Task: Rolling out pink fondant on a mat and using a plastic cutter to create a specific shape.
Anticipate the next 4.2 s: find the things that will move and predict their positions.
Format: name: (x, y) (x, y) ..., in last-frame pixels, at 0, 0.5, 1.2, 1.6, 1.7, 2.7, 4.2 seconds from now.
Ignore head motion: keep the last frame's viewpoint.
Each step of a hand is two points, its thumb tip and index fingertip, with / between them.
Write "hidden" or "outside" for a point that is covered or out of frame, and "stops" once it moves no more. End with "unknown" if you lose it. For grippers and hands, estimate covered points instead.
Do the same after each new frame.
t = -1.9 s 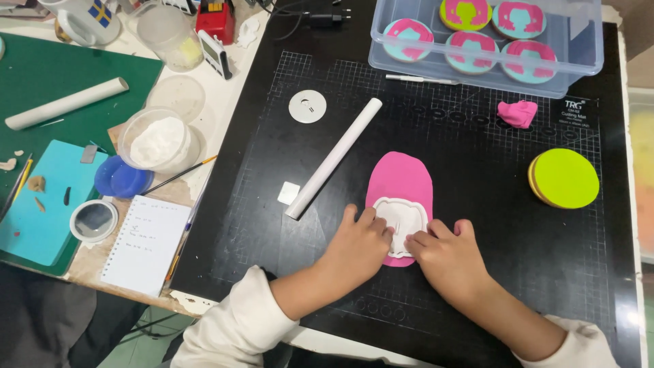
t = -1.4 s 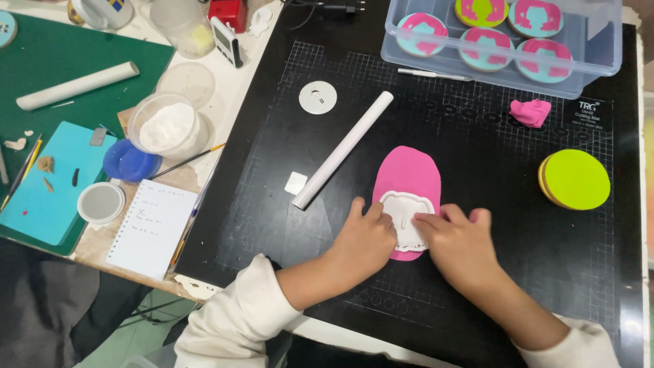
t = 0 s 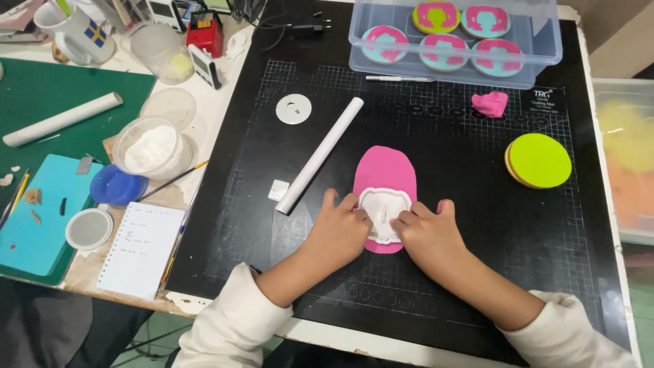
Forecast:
white plastic embossing stamp: (384, 215) (386, 211) (390, 208) (385, 210) (386, 209) (389, 208) (467, 151)
left hand: (363, 221)/(363, 225) (371, 236)/(370, 235) (367, 226)/(375, 210) (381, 244)/(379, 191) (381, 244)/(379, 190) (381, 243)/(382, 186) (373, 244)/(382, 174)
right hand: (408, 225)/(402, 227) (405, 233)/(403, 238) (392, 223)/(392, 202) (389, 218)/(393, 205) (388, 217)/(392, 204) (388, 216)/(390, 202) (400, 247)/(398, 190)

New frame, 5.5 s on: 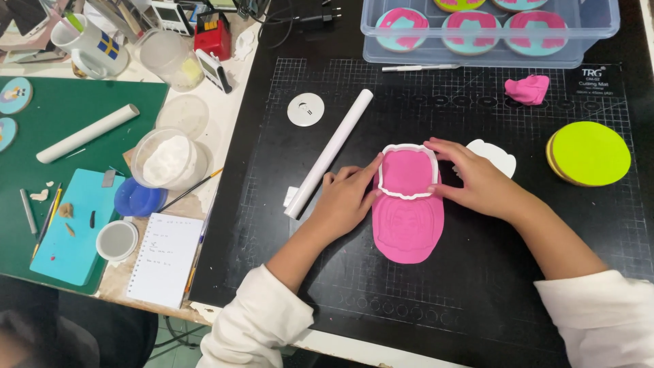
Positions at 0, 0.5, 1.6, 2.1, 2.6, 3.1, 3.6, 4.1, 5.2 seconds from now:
white plastic embossing stamp: (493, 159) (493, 159) (493, 159) (493, 159) (493, 159) (493, 159) (493, 159) (486, 167) (398, 170)
right hand: (429, 191)/(427, 144) (429, 188)/(426, 146) (429, 196)/(426, 147) (423, 199)/(424, 145) (422, 196)/(417, 152) (424, 197)/(419, 153) (422, 199)/(422, 153) (489, 176)/(496, 158) (406, 179)/(405, 165)

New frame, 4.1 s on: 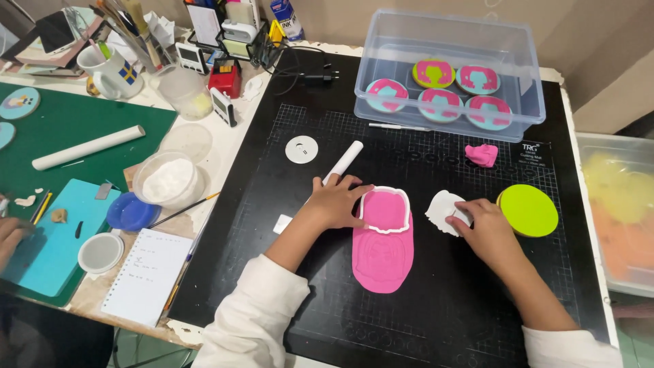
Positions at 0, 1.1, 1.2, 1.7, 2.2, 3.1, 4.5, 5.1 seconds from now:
white plastic embossing stamp: (449, 213) (377, 208) (380, 209) stops
left hand: (363, 226)/(370, 188) (359, 230)/(367, 189) (361, 231)/(368, 189) (389, 225)/(371, 214) (381, 220)/(371, 219) (379, 217)/(374, 209) (375, 210)/(372, 210) (370, 205)/(370, 205)
right hand: (451, 221)/(457, 207) (382, 216)/(382, 205) (382, 216)/(381, 207) (394, 213)/(386, 199) (410, 219)/(397, 222) (396, 223)/(394, 213) (392, 220)/(398, 210) (391, 219)/(395, 207)

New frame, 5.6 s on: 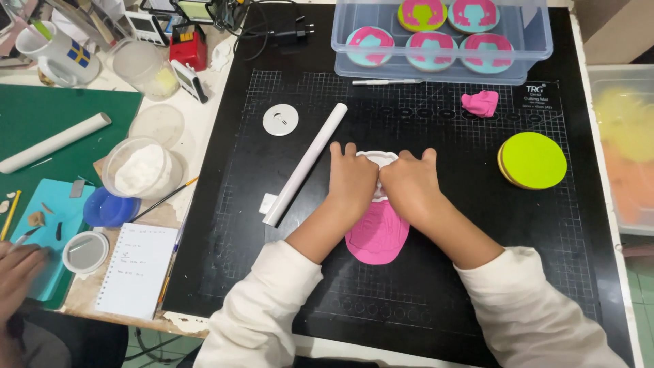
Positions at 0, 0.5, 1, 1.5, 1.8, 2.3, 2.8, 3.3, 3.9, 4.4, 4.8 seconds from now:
white plastic outline cutter: (378, 177) (377, 177) (377, 179) (384, 181) (377, 179) (379, 177) (380, 181) (380, 177) (378, 177) (380, 178) (398, 135)
white plastic embossing stamp: (380, 174) (379, 174) (374, 178) (380, 180) (373, 177) (376, 173) (382, 175) (389, 174) (449, 157) (461, 155) (461, 155)
left hand: (364, 181)/(364, 180) (364, 181)/(366, 183) (366, 183)/(366, 166) (373, 208)/(372, 161) (374, 207)/(370, 159) (374, 205)/(370, 159) (377, 209)/(371, 156) (372, 207)/(370, 157) (371, 212)/(368, 150) (370, 210)/(370, 150) (368, 184)/(358, 128)
right hand: (392, 191)/(396, 186) (400, 185)/(395, 190) (382, 187)/(381, 174) (385, 188)/(384, 178) (377, 177)/(388, 174) (379, 173)/(391, 180) (390, 154)/(400, 166) (394, 171)/(404, 163) (447, 155)/(459, 138) (386, 213)/(385, 152) (400, 173)/(413, 112)

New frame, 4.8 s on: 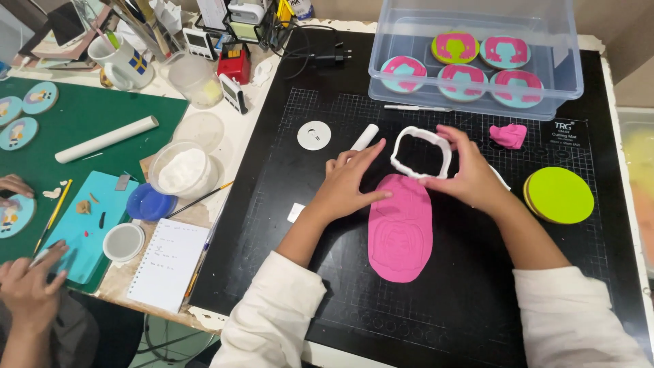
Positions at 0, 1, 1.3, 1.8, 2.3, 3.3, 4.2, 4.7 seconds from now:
white plastic outline cutter: (421, 153) (421, 133) stops
left hand: (390, 196)/(384, 143) (355, 151)/(347, 154) (375, 164)/(355, 178) (454, 298)/(431, 291) (411, 280)/(401, 283) (452, 332)/(424, 322) (447, 359)/(427, 345) (58, 198)/(32, 189)
right hand: (422, 189)/(438, 132) (472, 204)/(480, 211) (467, 242)/(472, 252) (518, 208)/(508, 227) (502, 230)/(482, 246) (467, 273)/(455, 278) (441, 226)/(437, 212) (408, 109)/(408, 96)

